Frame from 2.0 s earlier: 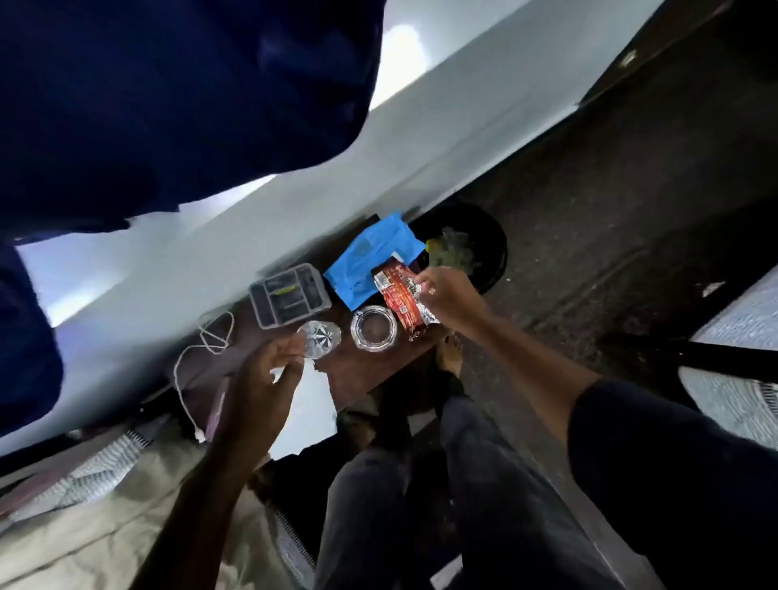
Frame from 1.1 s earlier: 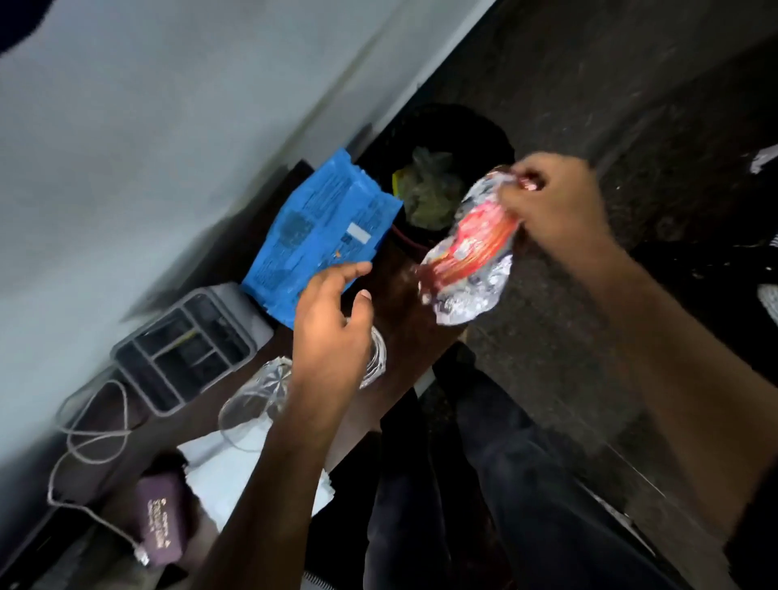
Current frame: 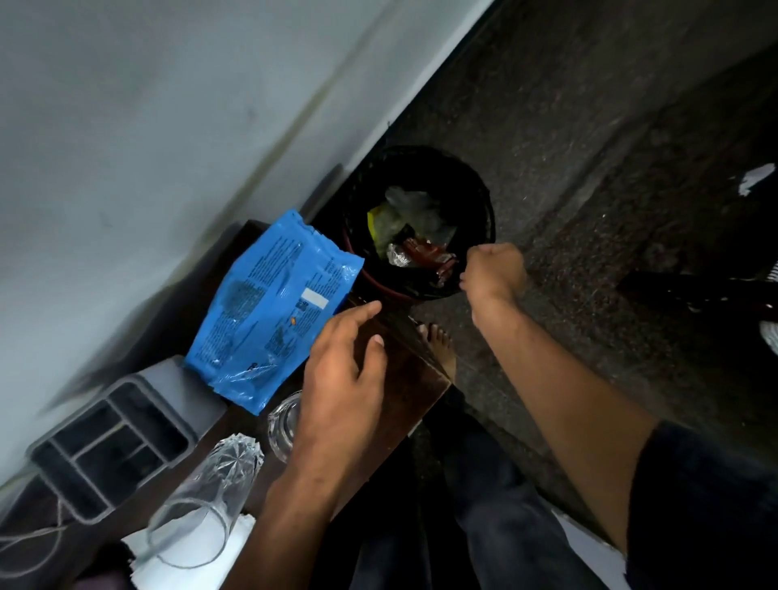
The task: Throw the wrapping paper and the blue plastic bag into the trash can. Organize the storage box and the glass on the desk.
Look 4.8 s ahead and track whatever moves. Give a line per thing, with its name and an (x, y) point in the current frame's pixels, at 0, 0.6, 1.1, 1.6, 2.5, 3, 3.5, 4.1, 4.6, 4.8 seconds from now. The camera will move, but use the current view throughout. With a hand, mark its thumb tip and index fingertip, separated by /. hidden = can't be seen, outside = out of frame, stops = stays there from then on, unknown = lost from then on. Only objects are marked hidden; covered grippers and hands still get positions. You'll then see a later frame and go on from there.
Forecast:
blue plastic bag: (272, 309) (278, 302) (430, 202) (427, 221) (418, 238) (385, 290) stops
left hand: (378, 335)/(379, 299) (332, 355)/(326, 320) (348, 333)/(364, 302) (394, 301)/(397, 255) (424, 307)/(427, 261) (406, 339)/(401, 292) (310, 415)/(269, 351) outside (81, 529)/(77, 493) (1, 584)/(79, 499)
right hand: (476, 255)/(469, 256) (321, 268)/(343, 233) (477, 216)/(489, 217) (451, 220)/(461, 228) (451, 255)/(454, 252) (409, 230)/(414, 242) (278, 324)/(276, 325) (104, 431)/(89, 429) (164, 417)/(147, 424) (166, 405)/(159, 404)

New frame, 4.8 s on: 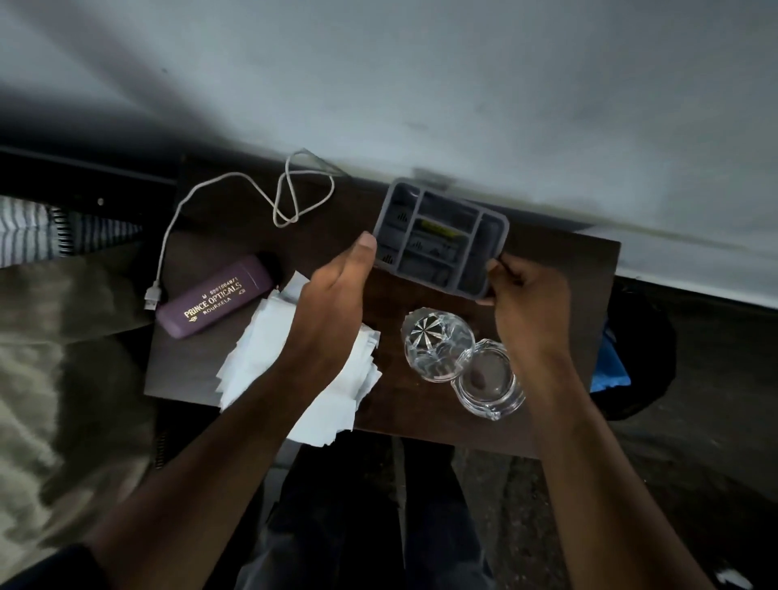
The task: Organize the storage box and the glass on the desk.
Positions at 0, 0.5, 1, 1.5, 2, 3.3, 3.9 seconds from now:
gray divided storage box: (439, 238) (432, 223) stops
round glass ashtray: (490, 378) (490, 378) (490, 373) (521, 324) (546, 259) (552, 263) (552, 263)
clear drinking glass: (438, 344) (438, 344) (438, 344) (438, 344) (438, 344) (478, 334) (605, 259)
left hand: (373, 235)/(375, 234) (377, 230)/(363, 231) (426, 245)/(400, 188) (533, 294)/(526, 241) (485, 272)/(488, 224) (447, 334)/(445, 289) (484, 336)/(496, 290)
right hand: (492, 264)/(477, 254) (492, 237)/(485, 219) (448, 395)/(508, 335) (484, 350)/(553, 289) (509, 286)/(574, 227) (458, 367)/(492, 287) (579, 283)/(637, 221)

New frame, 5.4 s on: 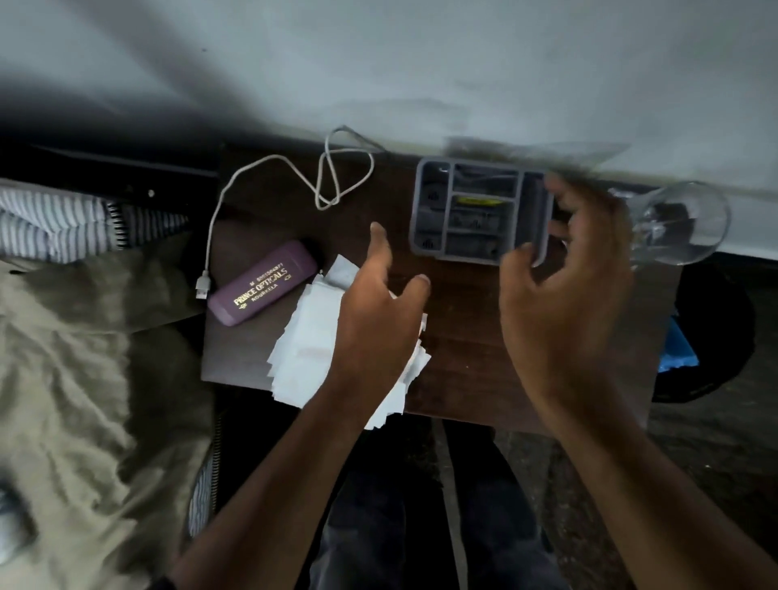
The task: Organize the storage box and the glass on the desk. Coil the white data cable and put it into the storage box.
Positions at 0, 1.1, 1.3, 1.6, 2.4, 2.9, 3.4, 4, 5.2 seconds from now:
white data cable: (320, 180) (313, 188) (434, 186) (577, 293) (484, 289) (532, 268) (433, 360) (428, 331) (457, 361)
left hand: (410, 284)/(372, 228) (251, 247)/(180, 166) (271, 227)/(273, 229) (320, 299)/(311, 288) (475, 286)/(485, 319) (422, 300)/(457, 326) (411, 262)/(429, 241) (385, 243)/(421, 255) (439, 305)/(453, 354)
right hand: (528, 247)/(562, 184) (327, 204)/(306, 182) (456, 188)/(438, 159) (669, 241)/(611, 259) (483, 274)/(477, 212) (527, 202)/(518, 198) (430, 386)/(435, 379) (419, 347)/(422, 380) (448, 356)/(461, 347)

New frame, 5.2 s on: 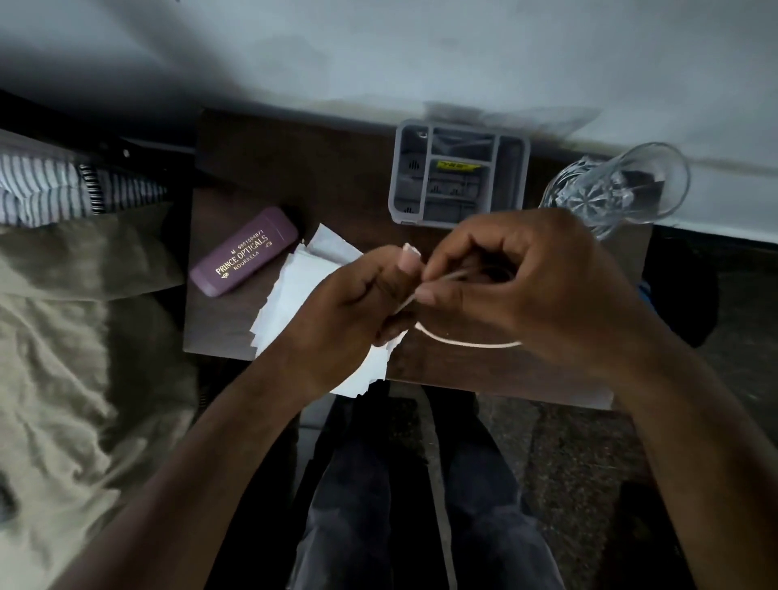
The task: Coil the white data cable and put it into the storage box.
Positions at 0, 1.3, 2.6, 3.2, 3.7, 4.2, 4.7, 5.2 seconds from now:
white data cable: (425, 304) (423, 288) (435, 231) (439, 170) (423, 168) (409, 182) (402, 174) (404, 178)
left hand: (409, 254)/(423, 301) (389, 230)/(397, 304) (395, 234)/(408, 235) (409, 195)/(406, 209) (426, 201)/(415, 179) (408, 213)/(397, 202) (389, 196)/(380, 173) (310, 378)/(300, 350)
right hand: (416, 297)/(429, 289) (424, 240)/(408, 234) (464, 204)/(462, 199) (449, 121)/(445, 120) (418, 124)/(420, 129) (409, 154)/(413, 157) (421, 189)/(411, 182) (343, 298)/(336, 285)

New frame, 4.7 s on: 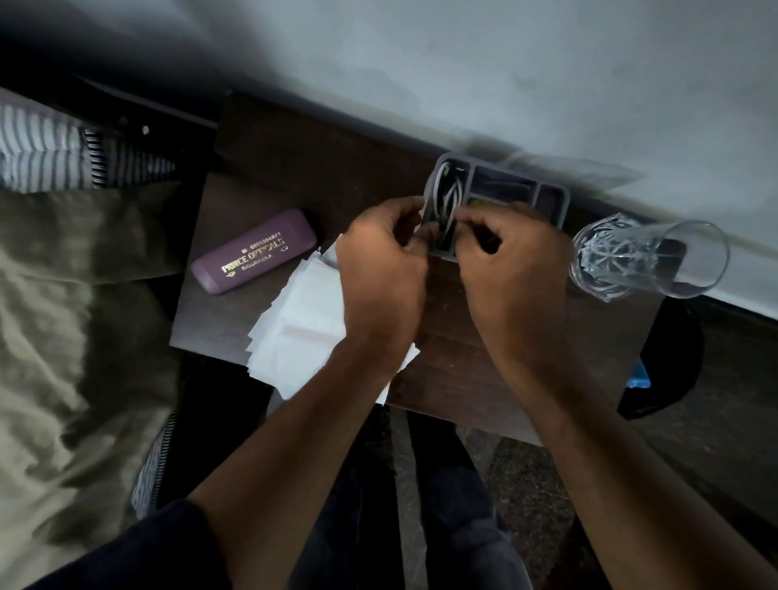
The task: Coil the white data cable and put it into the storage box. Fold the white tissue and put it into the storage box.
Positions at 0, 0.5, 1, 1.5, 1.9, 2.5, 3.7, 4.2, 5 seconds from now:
stack of white tissues: (306, 326) (306, 326) (306, 354) (324, 343) (332, 342) (398, 337) stops
left hand: (430, 223)/(423, 197) (310, 397)/(305, 368) (284, 397)/(291, 377) (309, 372)/(302, 370) (313, 366)/(311, 367) (359, 331)/(356, 340) (357, 329)/(355, 335) (362, 333)/(358, 333) (378, 327)/(359, 324)
right hand: (467, 224)/(457, 214) (358, 317)/(351, 302) (345, 324)/(365, 287) (347, 310)/(370, 278) (368, 313)/(385, 285) (462, 351)/(487, 316) (388, 358)/(390, 351) (393, 352)/(401, 354) (439, 326)/(475, 306)

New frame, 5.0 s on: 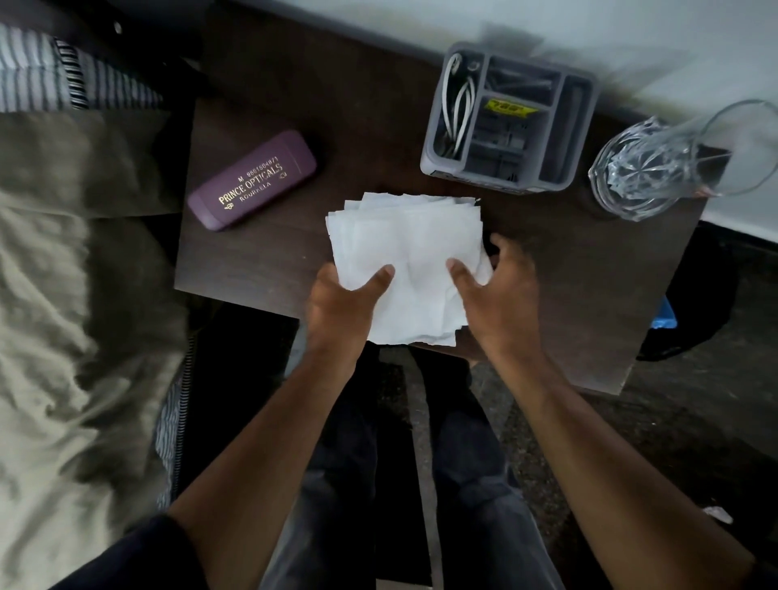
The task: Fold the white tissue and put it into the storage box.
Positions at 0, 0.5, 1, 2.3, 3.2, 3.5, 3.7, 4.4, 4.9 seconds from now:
stack of white tissues: (408, 268) (406, 275) (412, 280) (443, 247) (438, 237) (431, 244) (433, 247) (423, 220) (433, 234)
left hand: (385, 261)/(366, 261) (368, 273)/(362, 263) (360, 275)/(341, 259) (390, 254)/(385, 227) (413, 230)/(391, 218) (411, 246)/(393, 222) (409, 249)/(399, 234) (416, 235)/(420, 222) (449, 237)/(438, 209)
right hand: (451, 257)/(489, 237) (444, 276)/(456, 288) (439, 274)/(447, 269) (460, 265)/(482, 235) (478, 253)/(487, 240) (474, 253)/(484, 239) (481, 253)/(488, 246) (435, 295)/(436, 233) (482, 232)/(483, 226)

